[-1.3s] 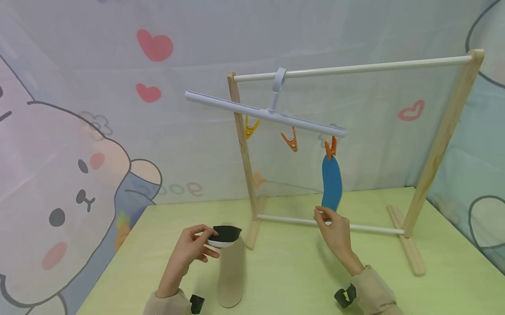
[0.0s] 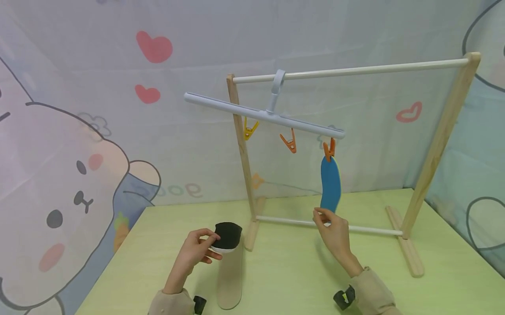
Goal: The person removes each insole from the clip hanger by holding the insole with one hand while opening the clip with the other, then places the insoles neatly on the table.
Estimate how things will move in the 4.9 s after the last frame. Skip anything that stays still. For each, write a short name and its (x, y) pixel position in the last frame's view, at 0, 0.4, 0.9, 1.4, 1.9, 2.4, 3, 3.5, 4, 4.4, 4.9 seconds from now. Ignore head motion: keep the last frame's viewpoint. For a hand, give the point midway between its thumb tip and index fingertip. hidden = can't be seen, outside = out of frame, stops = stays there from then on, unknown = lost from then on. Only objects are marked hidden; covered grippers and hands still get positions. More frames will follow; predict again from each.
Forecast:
black insole: (227, 236) (229, 237) (232, 244) (231, 250) (234, 252) (233, 258) (233, 262) (232, 265) (230, 267) (231, 270) (217, 269)
left hand: (219, 232) (220, 233) (225, 240) (226, 244) (228, 252) (227, 260) (225, 266) stops

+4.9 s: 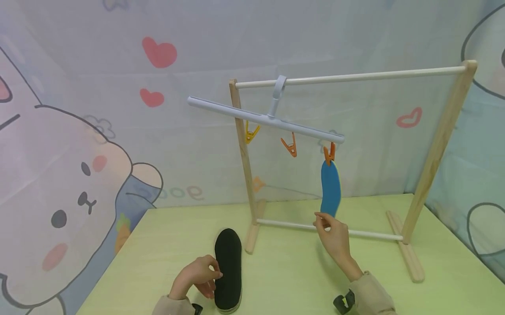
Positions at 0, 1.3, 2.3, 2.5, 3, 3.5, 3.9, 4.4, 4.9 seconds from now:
left hand: (222, 267) (240, 237) (262, 238) (267, 237) (271, 237) (274, 235) (277, 232) (279, 231) (284, 230)
right hand: (310, 212) (318, 202) (332, 172) (329, 164) (326, 154) stops

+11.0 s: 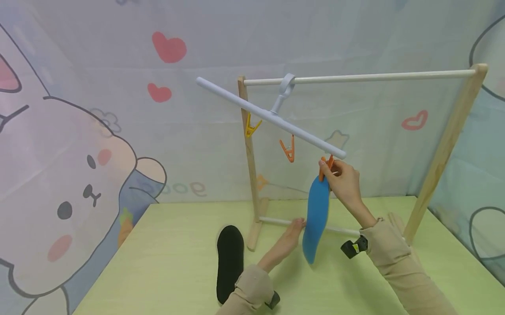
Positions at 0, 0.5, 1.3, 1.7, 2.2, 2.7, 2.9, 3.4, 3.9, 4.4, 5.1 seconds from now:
left hand: (298, 215) (300, 217) (304, 230) (300, 240) (295, 242) (291, 244) (291, 243) (292, 245) (291, 244) (291, 244) (287, 245)

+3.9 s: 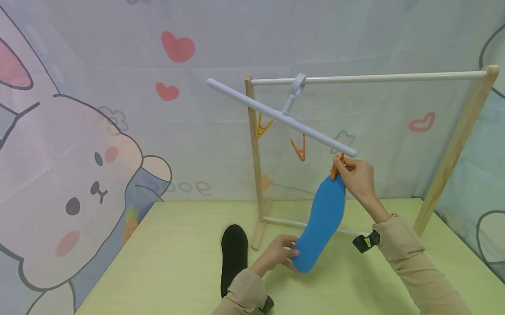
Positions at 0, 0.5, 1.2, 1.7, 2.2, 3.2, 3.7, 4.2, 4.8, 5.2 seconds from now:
blue insole: (324, 223) (323, 223) (320, 224) (318, 224) (316, 225) (312, 230) (310, 233) (306, 232) (303, 232) (300, 234)
white clip hanger: (283, 117) (284, 118) (284, 118) (284, 118) (284, 117) (285, 117) (286, 119) (288, 120) (291, 121) (294, 121)
orange clip: (338, 165) (337, 165) (337, 166) (336, 167) (336, 168) (333, 167) (334, 165) (339, 161) (341, 154) (340, 148)
left hand: (297, 245) (297, 245) (293, 246) (291, 245) (290, 244) (289, 245) (289, 242) (289, 239) stops
right hand: (328, 165) (329, 163) (328, 161) (327, 162) (327, 163) (325, 162) (327, 160) (332, 156) (334, 155) (332, 159)

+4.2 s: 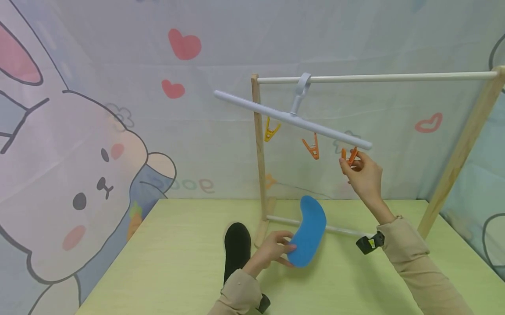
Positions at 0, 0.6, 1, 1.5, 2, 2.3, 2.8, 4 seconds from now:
blue insole: (310, 232) (306, 232) (304, 233) (300, 232) (296, 230) (290, 231) (284, 232) (268, 236)
orange clip: (349, 159) (350, 152) (350, 146) (351, 131) stops
left hand: (293, 239) (291, 237) (290, 237) (287, 234) (282, 232) (278, 231) (273, 232) (259, 235)
right hand: (337, 156) (339, 155) (337, 159) (332, 171) (327, 185) (324, 191) (319, 204) (320, 217)

